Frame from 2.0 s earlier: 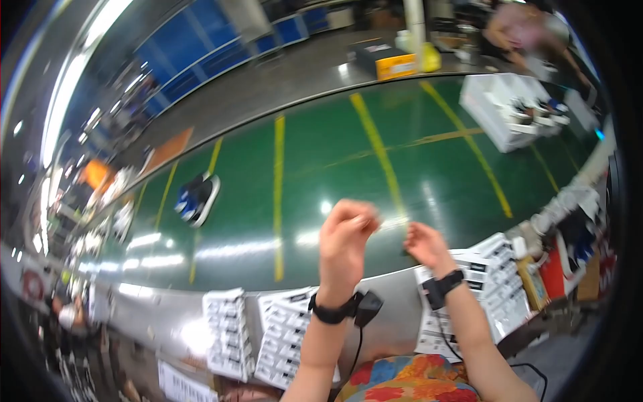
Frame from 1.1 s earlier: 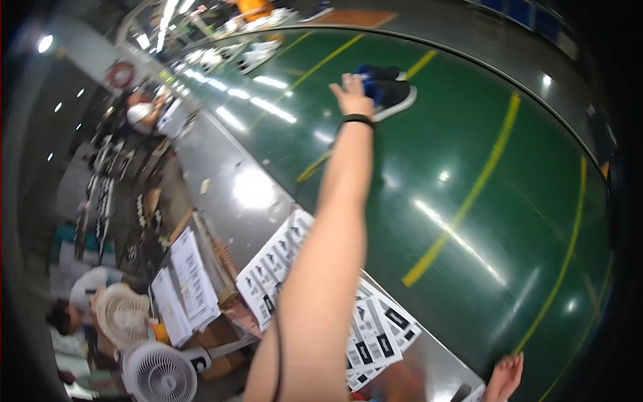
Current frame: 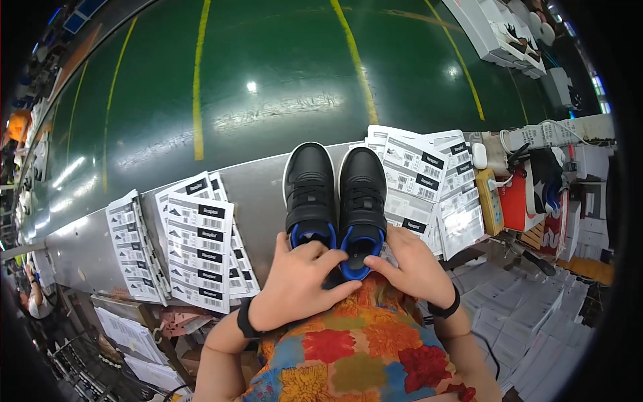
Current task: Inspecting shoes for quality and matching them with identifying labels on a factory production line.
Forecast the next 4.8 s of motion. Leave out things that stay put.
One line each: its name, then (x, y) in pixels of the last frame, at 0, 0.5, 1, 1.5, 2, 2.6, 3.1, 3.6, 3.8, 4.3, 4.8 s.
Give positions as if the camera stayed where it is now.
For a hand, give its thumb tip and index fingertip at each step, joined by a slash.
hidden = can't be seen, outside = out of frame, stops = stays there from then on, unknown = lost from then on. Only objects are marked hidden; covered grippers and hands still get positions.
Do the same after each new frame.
black sneaker with blue lining (left foot): (309, 199) (310, 209) (314, 221) (308, 213) (302, 182) (317, 192) (307, 170) (288, 151) (283, 61) (319, 53) (319, 53)
black sneaker with blue lining (right foot): (362, 204) (356, 206) (368, 204) (373, 195) (356, 158) (380, 172) (397, 166) (391, 153) (362, 59) (370, 53) (370, 53)
bunch of label sheets with dark shoe pictures: (199, 251) (199, 251) (199, 251) (199, 251) (199, 251) (199, 251) (199, 251) (199, 251) (199, 251) (199, 251) (218, 266)
left hand: (349, 283)/(338, 265) (299, 247)/(288, 208) (321, 177)/(313, 171) (316, 130)/(309, 145) (293, 212)/(263, 161) (311, 217)/(292, 152) (297, 196)/(266, 128) (277, 133)/(291, 116) (268, 43)/(276, 41) (169, 276)/(173, 255) (196, 255)/(191, 245)
right hand: (361, 270)/(375, 220) (373, 248)/(382, 203) (358, 160)/(362, 160) (353, 132)/(356, 139) (369, 195)/(377, 162) (406, 205)/(410, 157) (419, 214)/(412, 170) (416, 193)/(387, 173) (368, 63)/(356, 63) (276, 233)/(290, 226) (246, 230)/(258, 222)

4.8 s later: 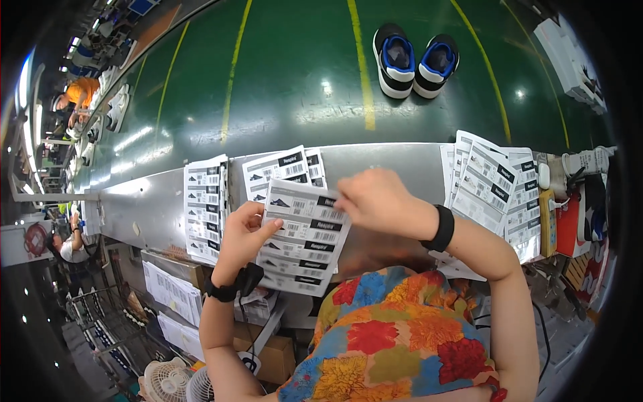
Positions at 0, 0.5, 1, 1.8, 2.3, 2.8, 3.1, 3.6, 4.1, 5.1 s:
black sneaker with blue lining (right foot): (436, 66) (436, 66) (436, 66) (436, 66) (436, 66) (436, 66) (444, 65) (386, 44) hidden hidden
bunch of label sheets with dark shoe pictures: (301, 238) (338, 247) (345, 138) (310, 174) (295, 217) (287, 195) (287, 195) (287, 195) (287, 195) hidden
barcode label for black sneakers: hidden hidden hidden (452, 159) (462, 49) (474, 50) (469, 59) (369, 53) hidden hidden
left hand: (281, 224)/(277, 215) (312, 258)/(312, 196) (323, 161)/(317, 134) (300, 175)/(291, 149) (282, 187)/(268, 164) (426, 121)/(431, 124) (417, 130)/(432, 133) (387, 134)/(405, 135) (383, 130)/(380, 142) (444, 136)/(442, 147)
right hand: (339, 207)/(351, 202) (372, 206)/(370, 183) (453, 95)/(428, 62) (506, 154)/(515, 139) (472, 50)/(486, 52) (475, 70)/(473, 64) (472, 82)/(469, 75) (372, 99)/(376, 91) unknown

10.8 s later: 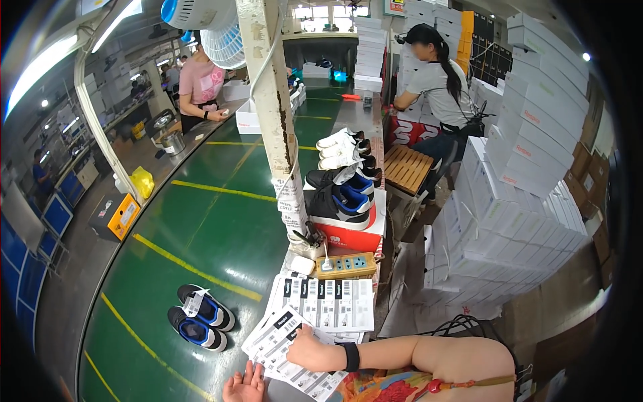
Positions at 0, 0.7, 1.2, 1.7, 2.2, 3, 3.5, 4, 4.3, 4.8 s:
black sneaker with blue lining (right foot): (208, 308) (208, 308) (208, 308) (208, 308) (208, 308) (211, 281) (213, 279) (206, 282) stops
barcode label for black sneakers: (194, 303) (194, 303) (194, 303) (194, 303) (194, 303) (205, 276) (209, 271) (205, 263) (214, 261) (209, 276)
left hand: (231, 380)/(237, 376) (232, 378)/(241, 376) (233, 376)/(242, 373) (233, 375)/(241, 373) (233, 374)/(241, 369) (236, 373)/(244, 370) (237, 371)/(246, 368) stops
right hand: (307, 357)/(304, 357) (309, 357)/(306, 355) outside unknown

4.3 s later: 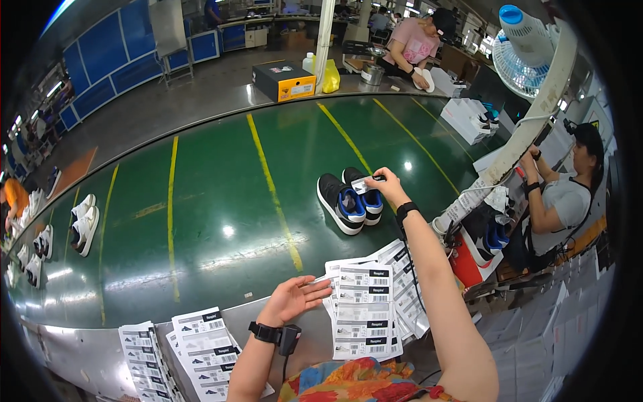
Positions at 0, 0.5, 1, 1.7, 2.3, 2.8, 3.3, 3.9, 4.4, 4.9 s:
white and gold sneaker (left foot): (81, 217) (81, 217) (81, 217) (81, 217) (81, 217) (74, 265) (136, 272) (276, 333) (281, 340) (277, 334)
white and gold sneaker (right foot): (87, 230) (87, 230) (87, 230) (87, 230) (87, 230) (89, 247) (181, 286) (315, 330) stops
barcode label for black sneakers: (366, 184) (381, 194) stops
left hand: (303, 277)/(314, 280) (305, 276)/(315, 278) (176, 214)/(180, 215) (83, 253)/(72, 250) (87, 228)/(80, 217) (93, 244)/(88, 248) (195, 296)/(181, 292) (283, 364)/(260, 335) (290, 374)/(285, 356) (273, 326)/(269, 320)
right hand: (367, 181)/(377, 176) (379, 226)/(379, 205) (363, 295)/(345, 258) (367, 277)/(348, 252) (372, 279)/(356, 258) (369, 285)/(354, 254) (303, 369)/(316, 302) (338, 357)/(337, 325) (337, 365)/(332, 344) (304, 305)/(307, 305)

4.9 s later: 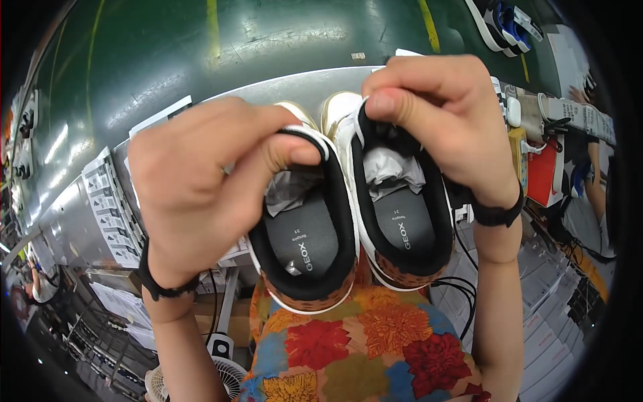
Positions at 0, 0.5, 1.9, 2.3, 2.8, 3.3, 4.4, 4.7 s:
white and gold sneaker (left foot): (301, 216) (297, 185) (385, 165) (410, 109) (380, 18) outside stops
white and gold sneaker (right foot): (394, 196) (397, 179) (416, 155) (472, 143) (500, 93) (480, 9) stops
left hand: (285, 145)/(278, 129) (299, 105)/(289, 106) (315, 258)/(264, 142) (266, 134)/(374, 121) (285, 108)/(288, 43) (405, 108)/(428, 60) (400, 197)/(442, 164) (408, 186)/(446, 159)
right hand: (371, 107)/(372, 109) (356, 83)/(354, 89) (405, 209)/(428, 151) (400, 215)/(394, 162) (462, 133)/(442, 102) (466, 163)/(473, 142) (440, 192)/(447, 174) (445, 207)/(447, 193)

